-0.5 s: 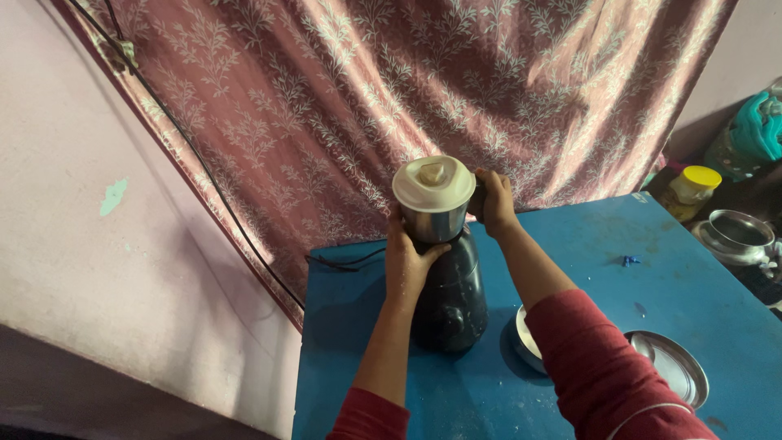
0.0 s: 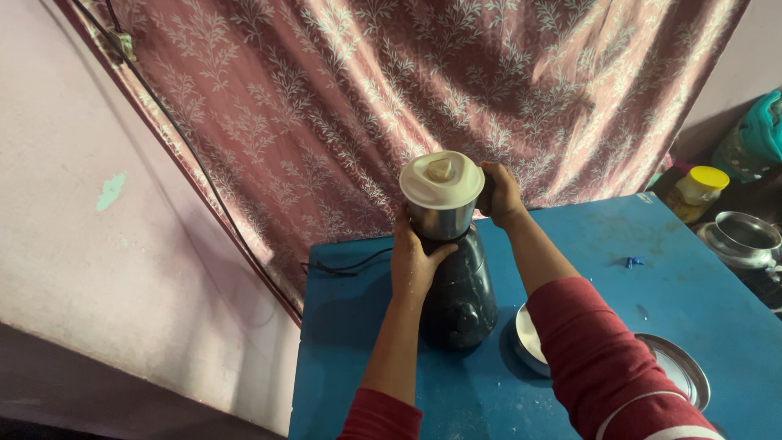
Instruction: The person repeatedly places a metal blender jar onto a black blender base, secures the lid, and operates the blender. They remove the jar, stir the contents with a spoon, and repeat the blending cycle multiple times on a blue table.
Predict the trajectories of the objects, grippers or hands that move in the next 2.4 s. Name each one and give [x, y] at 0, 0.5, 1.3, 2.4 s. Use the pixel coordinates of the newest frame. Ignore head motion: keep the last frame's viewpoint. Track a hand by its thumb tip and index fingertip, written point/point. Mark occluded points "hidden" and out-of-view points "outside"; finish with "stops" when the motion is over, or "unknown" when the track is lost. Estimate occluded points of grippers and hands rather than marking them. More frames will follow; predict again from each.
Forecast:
steel blender jar with white lid: [441, 198] [436, 201] [442, 183] [452, 366]
left hand: [457, 248]/[403, 202] [462, 241]/[425, 212] [461, 238]/[412, 201] [485, 421]/[440, 330]
right hand: [488, 163]/[481, 184] [488, 167]/[474, 186] [498, 141]/[488, 143] [444, 404]/[431, 331]

